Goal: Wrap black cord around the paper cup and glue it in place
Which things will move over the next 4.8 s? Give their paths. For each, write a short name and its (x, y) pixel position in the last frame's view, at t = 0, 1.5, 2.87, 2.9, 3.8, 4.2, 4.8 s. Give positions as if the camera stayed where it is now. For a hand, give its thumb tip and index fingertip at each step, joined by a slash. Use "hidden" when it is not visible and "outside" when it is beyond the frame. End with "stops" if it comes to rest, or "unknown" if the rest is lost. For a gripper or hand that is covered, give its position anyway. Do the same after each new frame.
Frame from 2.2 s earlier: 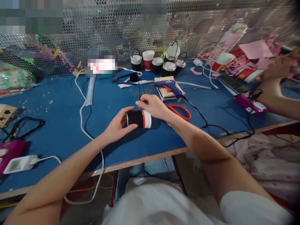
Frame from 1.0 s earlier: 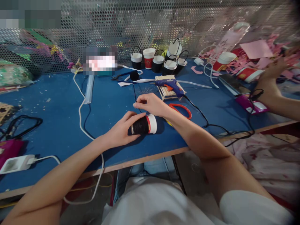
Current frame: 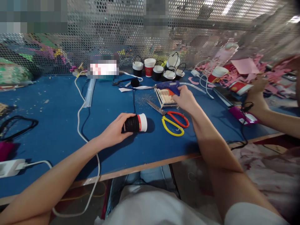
cord-wrapped paper cup: (135, 124) (130, 117) (133, 120) (133, 120) (131, 119) stops
blue hot glue gun: (173, 88) (157, 115) (156, 110) (156, 110) (159, 112) stops
left hand: (131, 132)/(136, 116) (127, 125)/(130, 110) (128, 126)/(134, 116) (128, 126)/(134, 116) (129, 126)/(132, 113) (130, 125)/(129, 111) (130, 127)/(130, 111)
right hand: (173, 97)/(176, 89) (154, 121)/(159, 121) (154, 115)/(154, 114) (154, 115)/(154, 114) (156, 118)/(159, 119) (156, 120)/(156, 121) (156, 119)/(159, 120)

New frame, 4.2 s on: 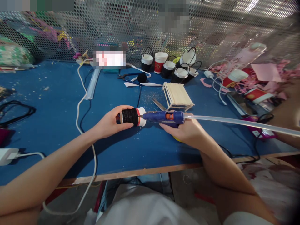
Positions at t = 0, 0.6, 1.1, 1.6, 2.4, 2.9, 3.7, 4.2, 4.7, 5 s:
cord-wrapped paper cup: (133, 117) (134, 117) (138, 121) (136, 120) (137, 120) (140, 123) (140, 125) (142, 129) (143, 125) (141, 124)
blue hot glue gun: (167, 117) (168, 115) (167, 111) (170, 110) (178, 88) (182, 93) stops
black cord: (140, 95) (140, 95) (140, 95) (140, 95) (140, 95) (141, 96) (152, 94) (149, 96) (146, 95) (145, 95)
left hand: (133, 125)/(133, 109) (132, 126)/(134, 109) (131, 128)/(139, 118) (131, 127)/(137, 115) (133, 128)/(137, 114) (133, 130)/(141, 122) (136, 135)/(138, 116) (137, 140)/(142, 120) (138, 138)/(143, 117) (137, 133)/(140, 116)
right hand: (163, 123)/(162, 124) (163, 121)/(166, 123) (161, 118)/(163, 119) (163, 118)/(170, 120) (176, 90)/(182, 95) (141, 107)/(144, 116) (150, 98)/(154, 103) (146, 102)/(151, 107) (145, 104)/(149, 110) (143, 106)/(148, 111)

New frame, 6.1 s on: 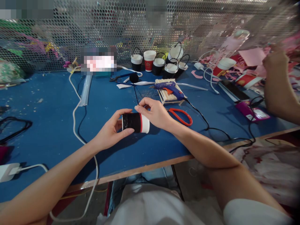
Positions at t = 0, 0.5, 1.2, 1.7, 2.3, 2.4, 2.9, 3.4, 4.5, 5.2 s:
cord-wrapped paper cup: (136, 122) (138, 125) (142, 134) (133, 119) (133, 117) (132, 116) (130, 115) (129, 115) (127, 113) (131, 117)
blue hot glue gun: (171, 88) (171, 88) (171, 88) (168, 87) (164, 90) (161, 95) (155, 104) (156, 105) (155, 109) (157, 105)
left hand: (133, 130)/(132, 113) (134, 135)/(135, 117) (137, 143)/(143, 124) (130, 129)/(132, 111) (129, 126)/(131, 110) (128, 125)/(131, 110) (127, 123)/(129, 108) (128, 123)/(128, 108) (127, 121)/(124, 106) (128, 125)/(131, 111)
right hand: (136, 107)/(141, 111) (136, 106)/(142, 110) (133, 112)/(138, 115) (173, 94)/(174, 94) (161, 100)/(163, 101) (157, 105)/(158, 106) (152, 113)/(162, 117) (153, 113)/(159, 115) (155, 116)/(161, 117) (154, 112)/(161, 114)

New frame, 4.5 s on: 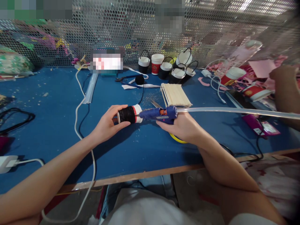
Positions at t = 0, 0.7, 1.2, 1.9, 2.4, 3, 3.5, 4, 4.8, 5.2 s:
cord-wrapped paper cup: (130, 114) (134, 119) (132, 116) (136, 121) (143, 132) (142, 132) (143, 131) (142, 131) stops
blue hot glue gun: (160, 114) (162, 110) (171, 94) (181, 95) stops
black cord: (142, 95) (142, 95) (142, 95) (142, 95) (143, 98) (152, 95) (148, 97) (146, 97) (144, 98) (142, 98)
left hand: (129, 123)/(128, 107) (130, 127)/(134, 113) (130, 125)/(130, 109) (133, 130)/(135, 113) (137, 141)/(144, 123) (137, 141)/(140, 122) (137, 143)/(142, 124) (137, 138)/(141, 126) (136, 141)/(141, 120) (137, 139)/(140, 123)
right hand: (159, 121)/(165, 123) (158, 117)/(165, 119) (168, 106)/(170, 103) (167, 94)/(167, 96) (139, 111)/(140, 114) (150, 100)/(154, 106) (144, 107)/(149, 113) (142, 109)/(147, 115) (142, 113)/(146, 117) (141, 113)/(145, 117)

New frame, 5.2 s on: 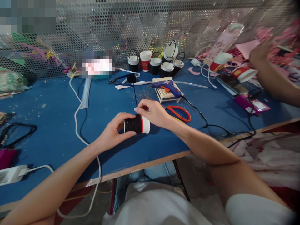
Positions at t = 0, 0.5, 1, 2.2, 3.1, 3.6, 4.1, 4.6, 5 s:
cord-wrapped paper cup: (137, 124) (141, 131) (134, 120) (130, 115) stops
blue hot glue gun: (168, 86) (168, 86) (165, 85) (154, 98) (156, 103) (155, 104) stops
black cord: (135, 95) (128, 97) stops
left hand: (135, 133)/(135, 118) (138, 140)/(142, 120) (131, 129)/(132, 112) (128, 124)/(129, 110) (127, 124)/(128, 110) (128, 124)/(128, 109) (128, 121)/(125, 108) stops
right hand: (135, 109)/(140, 112) (129, 111)/(133, 114) (171, 86)/(171, 87) (153, 108)/(156, 110) (154, 111)/(161, 112) (153, 112)/(160, 113) stops

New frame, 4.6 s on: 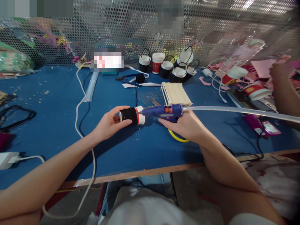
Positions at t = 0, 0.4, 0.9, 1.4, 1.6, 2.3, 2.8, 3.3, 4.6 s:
cord-wrapped paper cup: (133, 116) (133, 117) (132, 116) (134, 119) (134, 121) (136, 122) (134, 118) stops
left hand: (132, 122)/(130, 108) (131, 122)/(131, 109) (132, 119)/(130, 109) (132, 127)/(132, 112) (132, 129)/(133, 113) (131, 130)/(135, 115) (132, 126)/(132, 112) (131, 122)/(130, 110) (132, 128)/(132, 112)

